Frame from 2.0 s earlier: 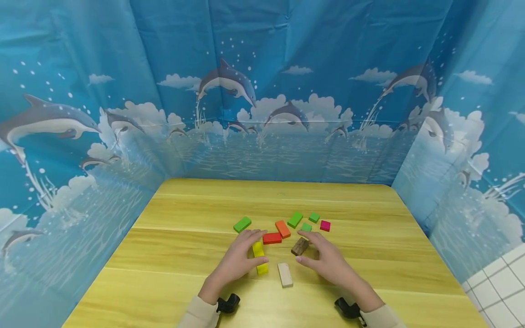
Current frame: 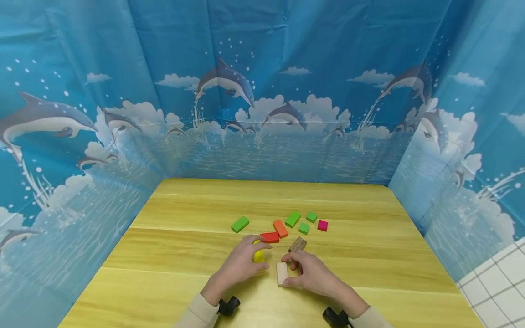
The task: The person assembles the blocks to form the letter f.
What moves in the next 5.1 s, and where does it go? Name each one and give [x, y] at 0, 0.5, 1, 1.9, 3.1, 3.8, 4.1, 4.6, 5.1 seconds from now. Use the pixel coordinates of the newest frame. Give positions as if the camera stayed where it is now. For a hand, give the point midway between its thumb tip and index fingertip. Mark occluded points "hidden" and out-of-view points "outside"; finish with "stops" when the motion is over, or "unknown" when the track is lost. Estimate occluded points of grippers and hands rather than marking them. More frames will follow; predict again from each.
long yellow block: [258, 256] [258, 256] [258, 256] [264, 253] [280, 247] stops
red rectangular block: [270, 238] [270, 238] [270, 238] [273, 236] [287, 228] stops
left hand: [278, 257] [268, 250] [268, 255] [275, 253] [289, 246] [290, 245] [290, 245] [286, 239] [258, 222]

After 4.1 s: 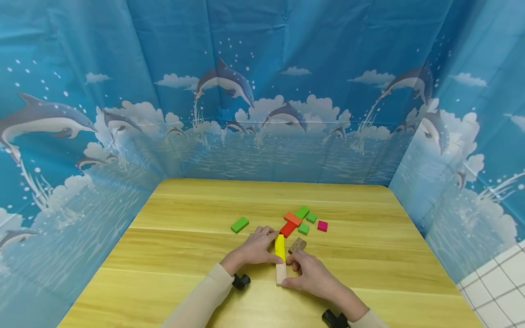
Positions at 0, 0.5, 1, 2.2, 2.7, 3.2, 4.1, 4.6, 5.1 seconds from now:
green rectangular block: [240, 224] [240, 224] [240, 224] [240, 226] [243, 226] [255, 226] [273, 225] [278, 227] [278, 228]
left hand: [290, 246] [286, 240] [258, 222] [251, 225] [254, 224] [265, 225] [282, 224] [287, 227] [287, 227]

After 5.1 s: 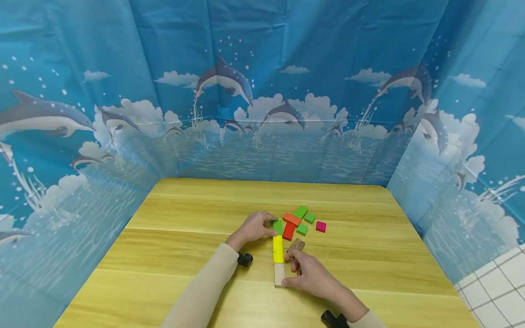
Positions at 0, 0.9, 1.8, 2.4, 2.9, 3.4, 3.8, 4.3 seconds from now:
red rectangular block: [289, 231] [289, 231] [289, 230] [288, 230] [288, 227] [285, 220] [276, 214] [267, 214]
left hand: [287, 226] [287, 234] [289, 253] unknown
right hand: [291, 272] [301, 247] [295, 230] [295, 231] [294, 227] [293, 215] [284, 208] [273, 209]

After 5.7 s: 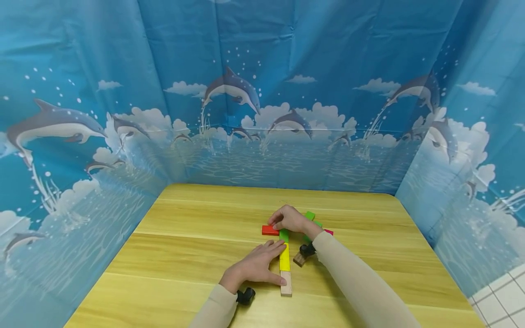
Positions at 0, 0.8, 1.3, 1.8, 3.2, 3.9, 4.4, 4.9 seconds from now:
brown wooden block: [301, 258] [301, 258] [301, 258] [301, 259] [298, 251] [294, 234] stops
right hand: [279, 225] [290, 217] [302, 231] [306, 249] [305, 251] [300, 233] stops

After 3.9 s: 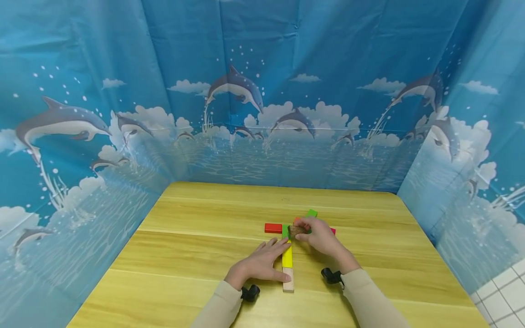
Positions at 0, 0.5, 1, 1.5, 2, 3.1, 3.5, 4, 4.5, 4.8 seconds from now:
right hand: [302, 231] [303, 231] [304, 231] [306, 226] [317, 220] [317, 223] [319, 223] [318, 220] [315, 211] [309, 205]

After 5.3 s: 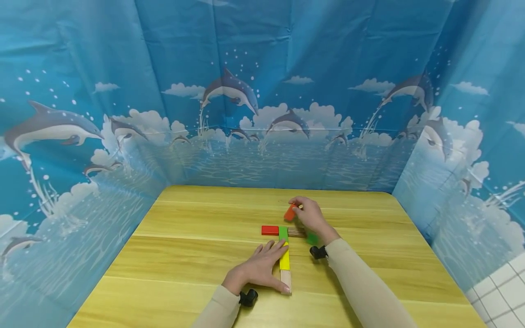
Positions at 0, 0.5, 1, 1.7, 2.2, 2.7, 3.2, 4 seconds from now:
orange rectangular block: [290, 213] [285, 218] stops
right hand: [298, 206] [291, 208] [288, 211] [288, 215] [288, 216] [296, 210] [308, 205] [314, 210]

